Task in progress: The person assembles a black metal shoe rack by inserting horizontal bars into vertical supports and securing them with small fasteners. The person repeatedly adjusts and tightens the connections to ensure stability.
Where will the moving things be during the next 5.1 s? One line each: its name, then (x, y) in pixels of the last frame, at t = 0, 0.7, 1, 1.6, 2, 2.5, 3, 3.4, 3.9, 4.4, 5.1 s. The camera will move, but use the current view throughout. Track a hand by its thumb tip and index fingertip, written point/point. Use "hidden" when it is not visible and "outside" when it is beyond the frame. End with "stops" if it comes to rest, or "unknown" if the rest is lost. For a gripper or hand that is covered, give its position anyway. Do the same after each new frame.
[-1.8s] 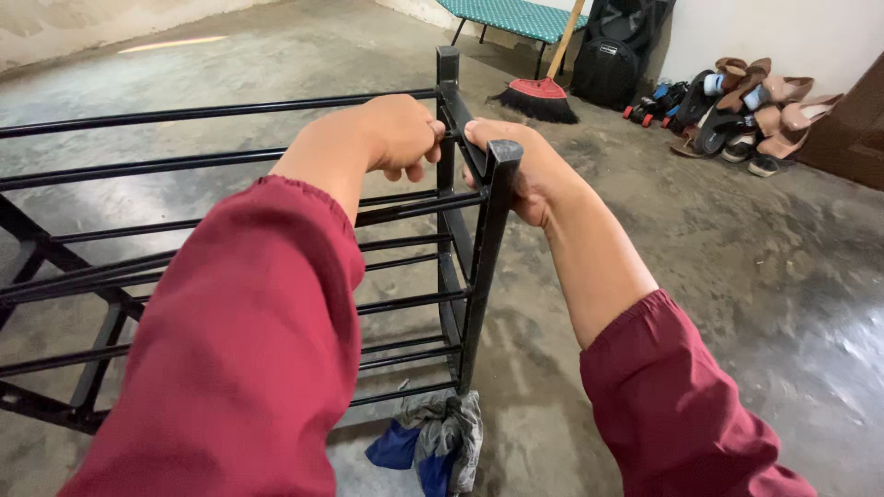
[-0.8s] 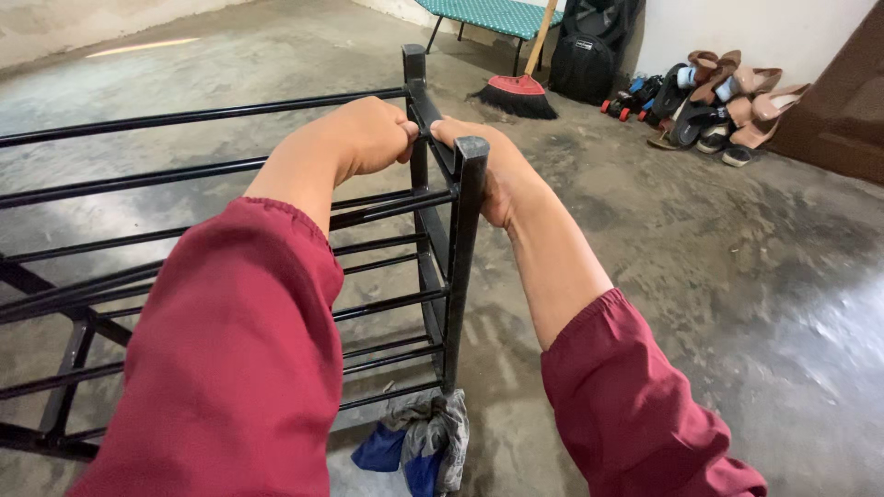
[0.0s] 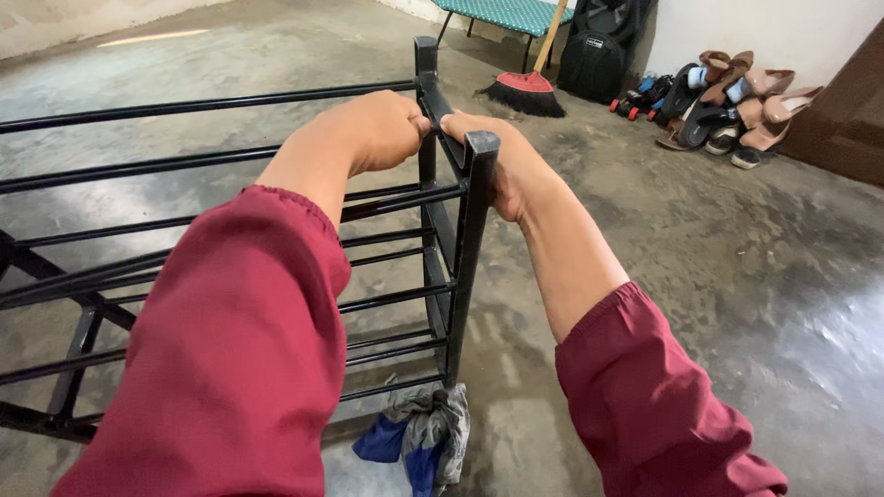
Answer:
black metal rod: (197, 162) (186, 153) (183, 151) (194, 150) (199, 146) (194, 140) (185, 144) (179, 143) (194, 128) stops
black metal rod: (163, 258) (163, 258) (163, 258) (163, 258) (163, 258) (163, 258) (163, 258) (163, 258) (163, 258) (184, 230) (211, 222)
left hand: (424, 126)/(419, 139) (418, 127)/(419, 125) (428, 143)/(433, 100) (423, 137)/(448, 113) (424, 138)/(445, 120) (426, 141)/(454, 110) (432, 125)/(443, 116) (434, 145)/(454, 82) (436, 122)/(421, 132) (454, 144)/(445, 164) (440, 145)/(422, 172)
right hand: (446, 120)/(441, 132) (451, 110)/(444, 125) (450, 112)/(448, 133) (455, 115)/(450, 129) (450, 117)/(454, 140) (452, 113)/(450, 138) (451, 114)/(447, 135) (454, 113)/(446, 137) (458, 101)/(459, 124) (475, 99)/(468, 115) (494, 113)/(458, 138)

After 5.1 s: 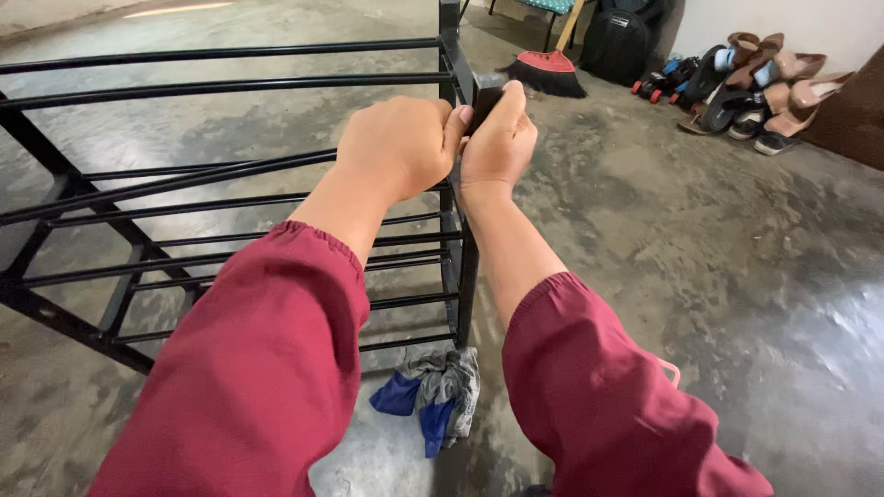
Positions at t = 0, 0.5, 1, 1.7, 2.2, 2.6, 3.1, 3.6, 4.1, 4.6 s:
black metal rod: (228, 173) (229, 172) (228, 172) (231, 167) (230, 160) (224, 154) (220, 151) (223, 152) (208, 167) (189, 165)
left hand: (462, 113)/(442, 143) (466, 121)/(459, 143) (467, 121)/(449, 154) (470, 120)/(455, 151) (445, 128)/(431, 147) (457, 113)/(441, 134) (450, 121)/(434, 136) (448, 135)/(433, 139) (447, 127)/(430, 138) (449, 137)/(449, 132)
right hand: (519, 82)/(481, 108) (525, 86)/(488, 111) (512, 104)/(482, 115) (511, 101)/(479, 116) (508, 97)/(479, 100) (510, 84)/(476, 106) (511, 90)/(478, 112) (514, 90)/(481, 107) (510, 88)/(474, 105) (505, 87)/(474, 112)

